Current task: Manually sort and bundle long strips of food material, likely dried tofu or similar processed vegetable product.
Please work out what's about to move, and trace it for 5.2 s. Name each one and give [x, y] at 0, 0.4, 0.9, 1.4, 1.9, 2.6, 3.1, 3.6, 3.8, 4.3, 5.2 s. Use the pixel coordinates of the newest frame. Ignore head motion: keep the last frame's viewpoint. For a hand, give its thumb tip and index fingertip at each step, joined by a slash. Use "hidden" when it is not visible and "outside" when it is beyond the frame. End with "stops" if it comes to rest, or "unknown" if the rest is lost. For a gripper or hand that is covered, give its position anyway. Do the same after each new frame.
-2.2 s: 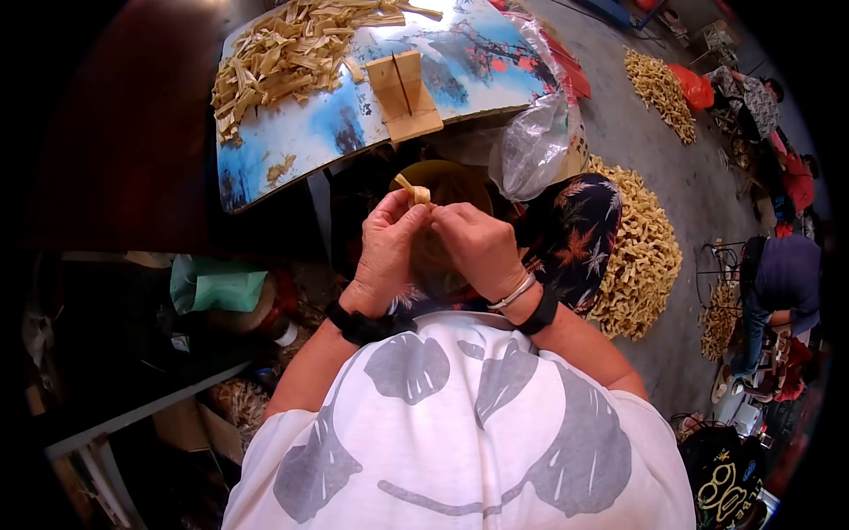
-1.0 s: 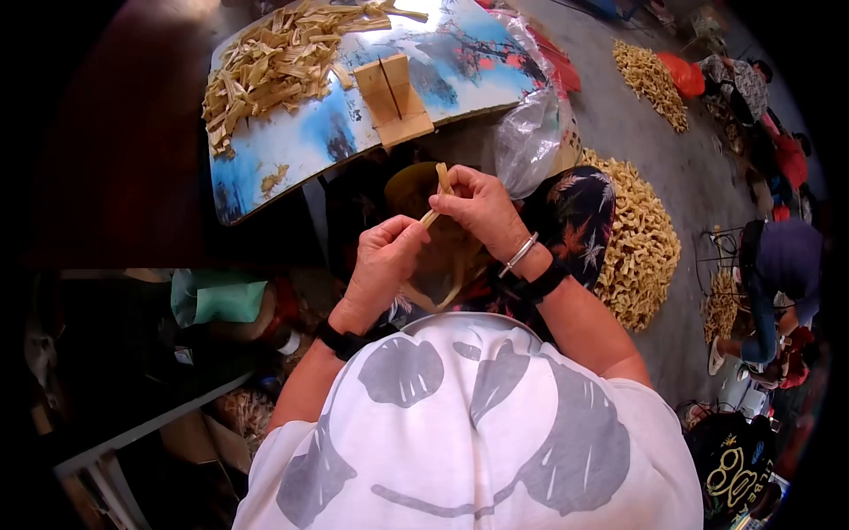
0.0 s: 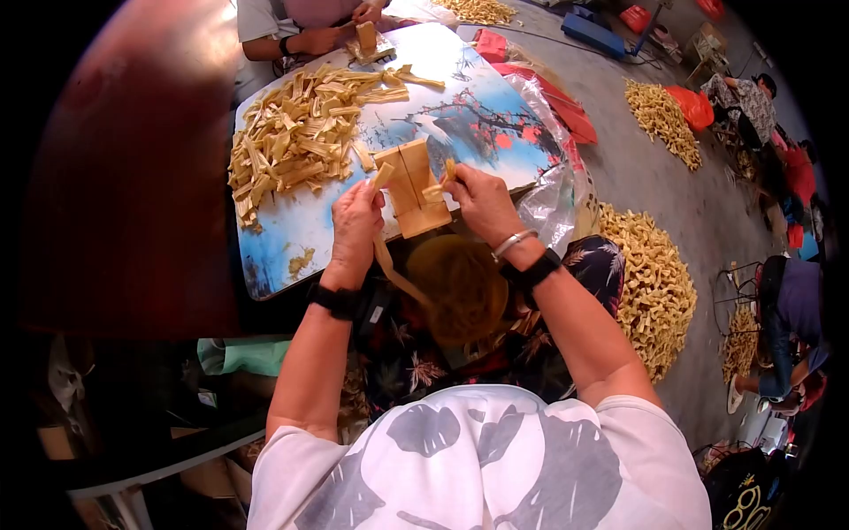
long dried tofu skin strip: [381, 179] [459, 237] [469, 316] [468, 314] [471, 299] [452, 292] [466, 300] [464, 298] [458, 300] [412, 178] [458, 258]
left hand: [375, 185]/[388, 185] [435, 250]/[439, 247] [450, 306]/[456, 302] [458, 309]/[472, 287] [457, 311]/[459, 300] [425, 286]/[438, 277] [457, 309]/[457, 299] [451, 315]/[456, 311] [447, 311]/[454, 313] [393, 184]/[389, 186] [454, 268]/[458, 262]
right hand: [446, 184]/[452, 180] [451, 245]/[451, 237] [488, 306]/[484, 300] [470, 295]/[464, 297] [477, 293]/[463, 296] [470, 320]/[477, 313] [471, 286]/[469, 281] [456, 299]/[462, 294] [458, 290]/[460, 289] [436, 161]/[437, 165] [452, 265]/[451, 258]

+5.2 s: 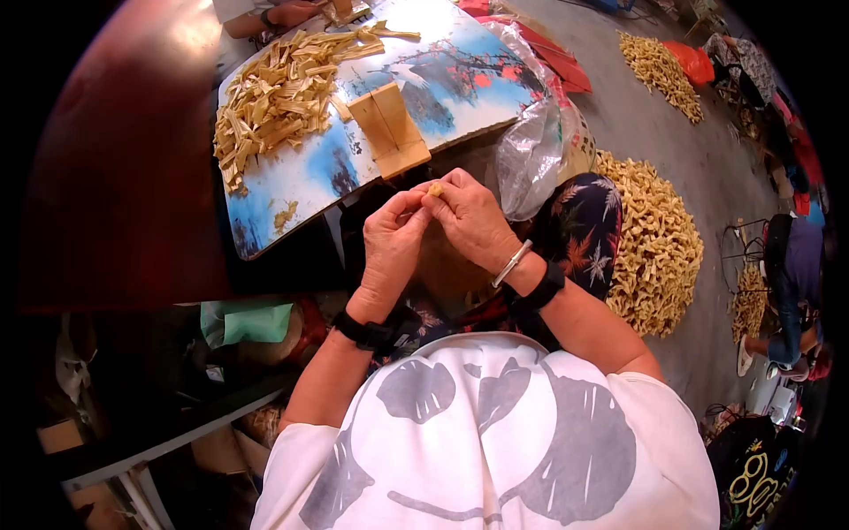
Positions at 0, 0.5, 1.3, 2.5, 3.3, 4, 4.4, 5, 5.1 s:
long dried tofu skin strip: [435, 191] [449, 267] [455, 262] [453, 231] [384, 112] [399, 179] [435, 250] [450, 253] [446, 254]
left hand: [432, 200]/[436, 195] [443, 264]/[445, 260] [443, 252]/[457, 234] [446, 251]/[452, 248] [367, 123]/[367, 129] [397, 172]/[404, 166] [425, 240]/[439, 247] [431, 250]/[433, 245] [437, 254]/[439, 252]
right hand: [429, 198]/[429, 192] [454, 268]/[454, 259] [463, 253]/[452, 260] [448, 228]/[462, 221] [404, 95]/[411, 100] [434, 186]/[433, 171] [433, 252]/[440, 249] [463, 230]/[457, 245] [466, 235]/[463, 243]

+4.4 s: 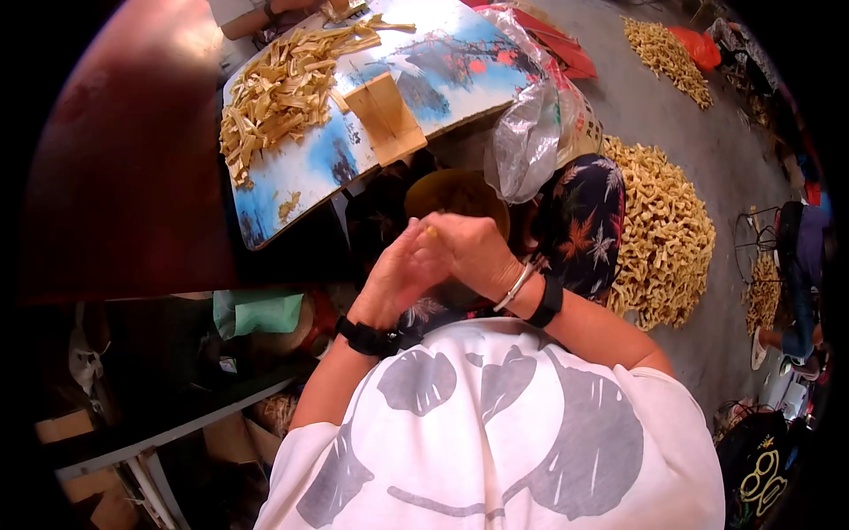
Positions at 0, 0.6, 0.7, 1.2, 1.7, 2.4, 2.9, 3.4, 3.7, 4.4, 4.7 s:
long dried tofu skin strip: [431, 233] [448, 236] [443, 237] [449, 251] [456, 237] [469, 212] [456, 211] [458, 195] [452, 205] [394, 146] [375, 100]
left hand: [421, 224]/[436, 230] [428, 234]/[430, 229] [435, 238]/[438, 236] [442, 239]/[443, 235] [460, 210]/[484, 178] [449, 211]/[446, 195] [426, 204]/[430, 196] [446, 205]/[453, 194] [439, 218]/[445, 223] [378, 156]/[380, 161] [358, 106]/[357, 111]
right hand: [427, 234]/[435, 231] [460, 213]/[456, 228] [463, 217]/[460, 225] [455, 237]/[449, 228] [473, 179]/[465, 188] [486, 219]/[469, 215] [482, 230]/[493, 220] [462, 186]/[452, 180] [448, 191]/[450, 195] [408, 123]/[410, 136] [392, 84]/[398, 86]

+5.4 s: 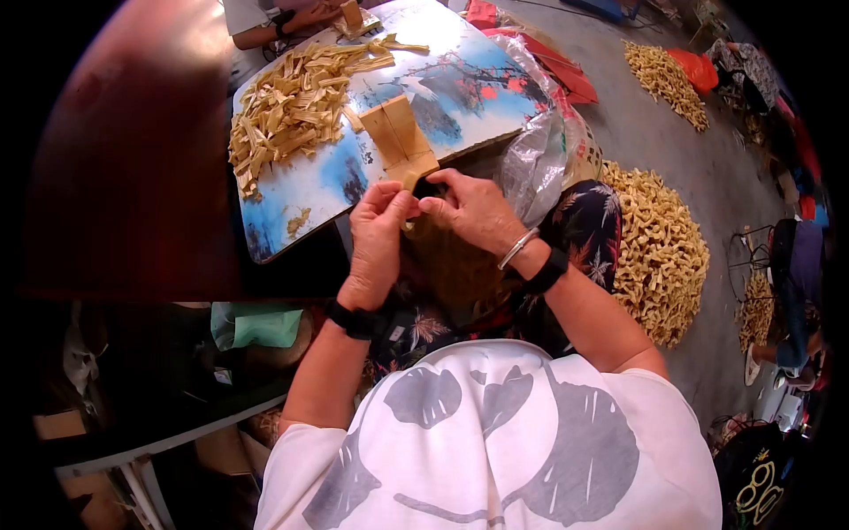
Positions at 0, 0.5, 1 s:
long dried tofu skin strip: [410, 185] [440, 286] [466, 274]
left hand: [406, 193]/[407, 187] [436, 254]/[452, 256] [458, 261]/[462, 261]
right hand: [424, 201]/[436, 185] [443, 292]/[435, 282] [478, 256]/[479, 253]

